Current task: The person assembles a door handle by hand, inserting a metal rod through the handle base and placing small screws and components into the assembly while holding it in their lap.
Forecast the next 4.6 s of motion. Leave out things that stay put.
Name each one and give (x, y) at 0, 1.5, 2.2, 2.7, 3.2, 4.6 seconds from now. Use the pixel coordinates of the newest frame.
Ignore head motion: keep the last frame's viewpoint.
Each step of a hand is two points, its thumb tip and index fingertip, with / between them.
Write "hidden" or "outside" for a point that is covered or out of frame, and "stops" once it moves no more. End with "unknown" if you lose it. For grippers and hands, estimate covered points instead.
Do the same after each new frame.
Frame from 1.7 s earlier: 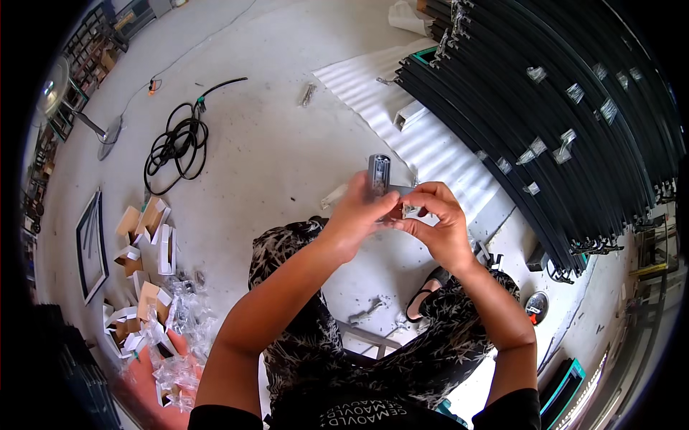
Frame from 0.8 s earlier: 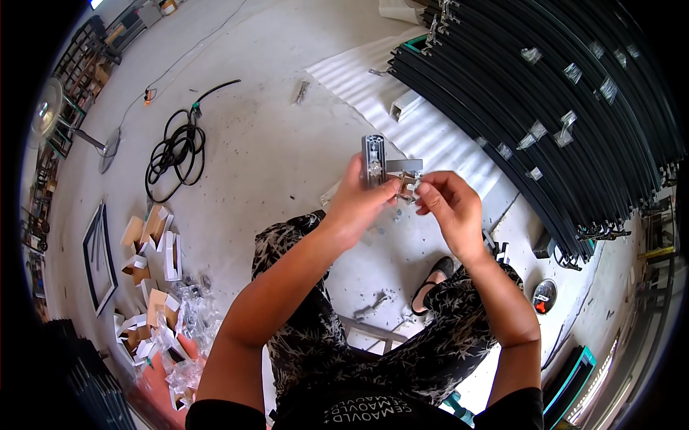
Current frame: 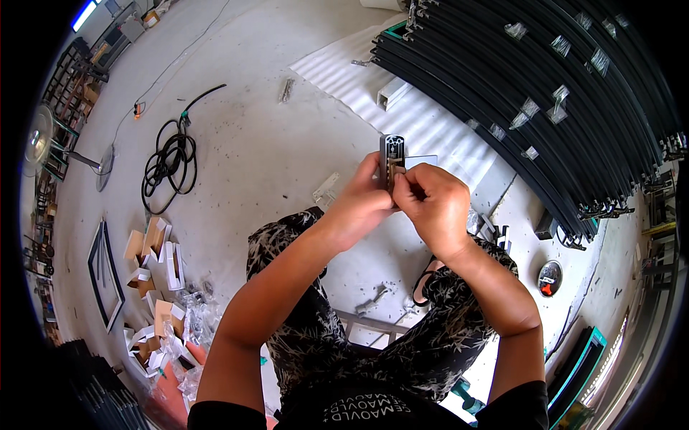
gray door handle: (394, 159) (259, 195) (340, 174) (392, 166) (413, 176) (411, 188)
slotted metal cover plate: hidden (335, 202) (413, 196) (421, 179) (425, 193) (418, 192)
small metal slider: (396, 174) (257, 196) (336, 180) (392, 171) hidden hidden
left hand: (396, 196)/(399, 153) (257, 193)/(263, 188) (344, 187)/(348, 165) (394, 178)/(399, 155) (410, 191)/(429, 169) (407, 188)/(431, 179)
right hand: (400, 181)/(412, 188) (341, 207)/(342, 201) (416, 214)/(401, 189) (411, 181)/(417, 157) (434, 179)/(428, 153) (429, 172)/(427, 158)

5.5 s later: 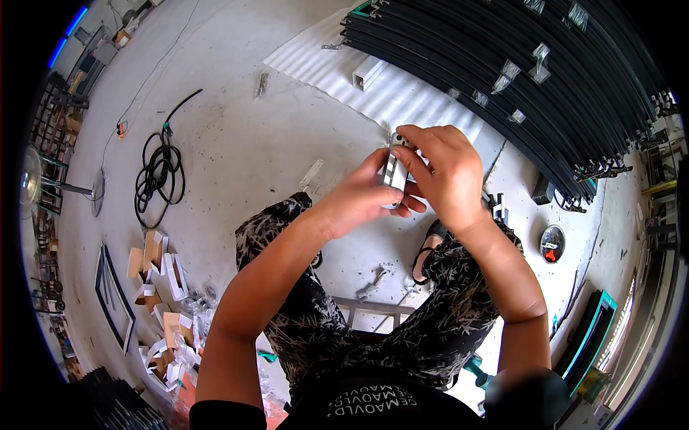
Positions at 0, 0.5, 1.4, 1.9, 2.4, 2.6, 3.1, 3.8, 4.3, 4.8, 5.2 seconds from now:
gray door handle: (388, 169) (393, 173) (399, 173) (394, 160) (496, 164) (495, 245) hidden hidden hidden hidden hidden
gray door handle: hidden hidden hidden hidden hidden hidden hidden (497, 221) (483, 211) (413, 128) (346, 143)
slotted metal cover plate: (397, 172) (403, 173) (402, 174) (393, 159) (495, 161) hidden hidden hidden hidden hidden hidden
left hand: (401, 191)/(406, 153) (404, 201)/(413, 161) (405, 190)/(408, 164) (391, 185)/(391, 143) (359, 184)/(361, 143) (336, 194)/(340, 171) (306, 211)/(309, 190) (305, 233)/(314, 208) (335, 223)/(343, 197) (400, 172)/(395, 142) (363, 152)/(354, 134)
right hand: (408, 149)/(407, 130) (404, 156)/(405, 135) (396, 152)/(401, 140) (406, 136)/(402, 132) (512, 169)/(511, 162) (495, 243)/(501, 242) (462, 212)/(462, 212) (488, 232)/(497, 231) (477, 225)/(483, 227) (450, 155)/(442, 175) (383, 165)/(367, 190)

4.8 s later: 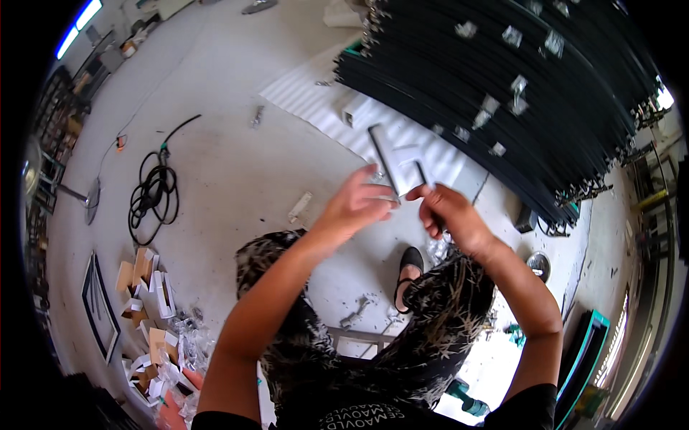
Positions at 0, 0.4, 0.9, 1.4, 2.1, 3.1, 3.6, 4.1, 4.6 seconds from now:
gray door handle: (392, 162) (330, 176) (331, 193) (272, 190) (274, 208) (288, 206) (307, 196) (335, 181) (342, 176)
small metal slider: hidden hidden hidden hidden hidden (392, 225) (365, 225) (350, 200) (359, 184)
left hand: (379, 203)/(375, 176) (345, 184)/(339, 168) (338, 211)/(327, 180) (264, 178)/(280, 180) (257, 198)/(277, 203) (277, 196)/(290, 201) (324, 212)/(315, 193) (349, 208)/(341, 177) (354, 201)/(347, 169)
right hand: (426, 187)/(418, 205) (362, 197)/(349, 220) (353, 201)/(364, 231) (402, 151)/(401, 160) (410, 205)/(409, 206) (398, 225)/(397, 223) (371, 208)/(369, 213) (357, 179)/(356, 185) (365, 196)/(371, 201)

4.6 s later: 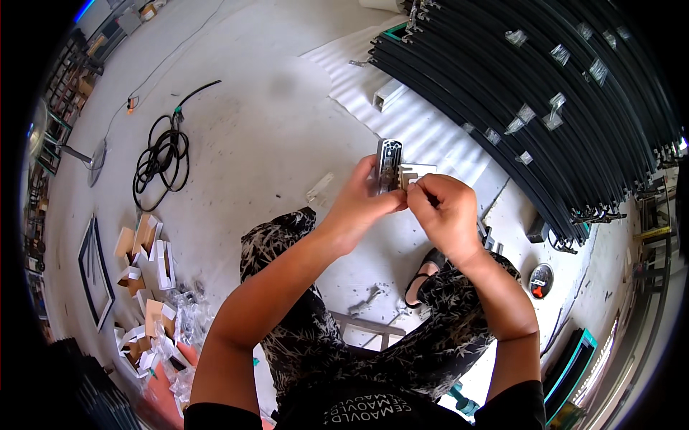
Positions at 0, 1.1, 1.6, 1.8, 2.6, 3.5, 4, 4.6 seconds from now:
gray door handle: (389, 168) (380, 170) (295, 187) (282, 189) (290, 186) (373, 155) (394, 189) (392, 208)
slotted metal cover plate: hidden hidden (366, 225) hidden hidden (375, 181) (392, 213) (398, 219)
small metal slider: (408, 180) (383, 176) (295, 187) (282, 190) (291, 186) hidden hidden hidden
left hand: (400, 196)/(393, 160) (381, 187)/(382, 156) (294, 194)/(297, 171) (284, 199)/(285, 178) (291, 194)/(294, 176) (375, 185)/(378, 160) (391, 201)/(401, 183) (388, 206)/(405, 191)
right hand: (413, 193)/(418, 199) (397, 182)/(396, 200) (386, 229)/(386, 229) (369, 230)/(368, 229) (364, 248)/(365, 244) (387, 213)/(397, 190) (420, 208)/(402, 190) (418, 210)/(404, 193)

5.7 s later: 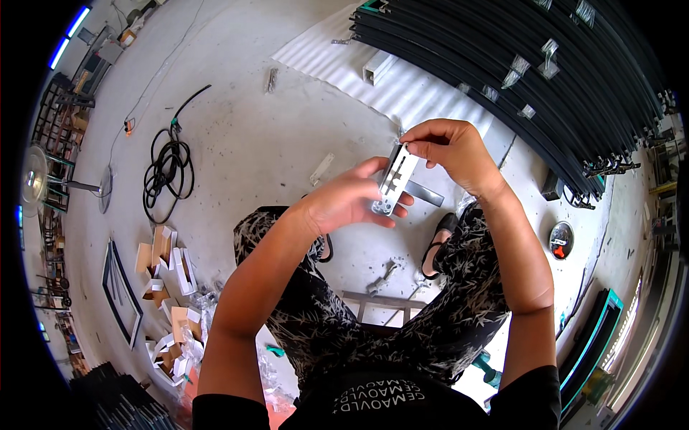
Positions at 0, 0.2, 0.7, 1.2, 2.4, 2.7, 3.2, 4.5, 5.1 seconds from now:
gray door handle: (391, 178) (390, 179) (387, 182) (386, 184) (385, 177) (386, 180) (382, 176) (494, 221) hidden
slotted metal cover plate: (397, 178) (396, 179) (394, 182) (392, 184) (388, 175) (387, 182) (383, 176) hidden hidden
left hand: (381, 193)/(400, 167) (382, 195)/(399, 168) (386, 201)/(396, 170) (384, 206)/(396, 170) (380, 196)/(391, 161) (380, 198)/(393, 160) (381, 190)/(388, 157) (345, 190)/(344, 179) (397, 185)/(397, 169)
right hand: (410, 148)/(406, 142) (408, 147)/(402, 145) (405, 150)/(398, 148) (401, 153)/(395, 151) (413, 131)/(408, 120) (389, 154)/(390, 150) (385, 144)/(387, 146) (492, 235)/(493, 236) (499, 163)/(498, 160)

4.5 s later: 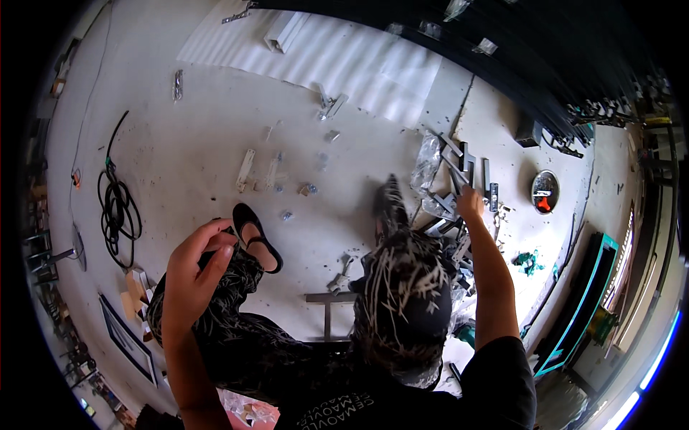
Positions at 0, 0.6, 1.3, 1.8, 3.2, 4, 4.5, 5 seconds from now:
gray door handle: hidden (406, 144) (200, 181) (166, 201) (148, 253) (188, 227) (182, 195) (218, 193)
small metal slider: hidden hidden hidden hidden hidden (237, 253) (216, 217) (212, 227)
left hand: (227, 247)/(226, 226) (278, 233)/(280, 200) (205, 216)/(208, 161) (162, 232)/(168, 193) (143, 262)/(156, 239) (210, 257)/(195, 215) (211, 224)/(188, 184) (234, 257)/(224, 178)
right hand: (461, 197)/(463, 196) (445, 143)/(444, 137) (256, 233)/(253, 229) (230, 208)/(242, 247) (310, 197)/(313, 193) (215, 235)/(230, 228) (215, 230)/(245, 228) (216, 229)/(238, 235)

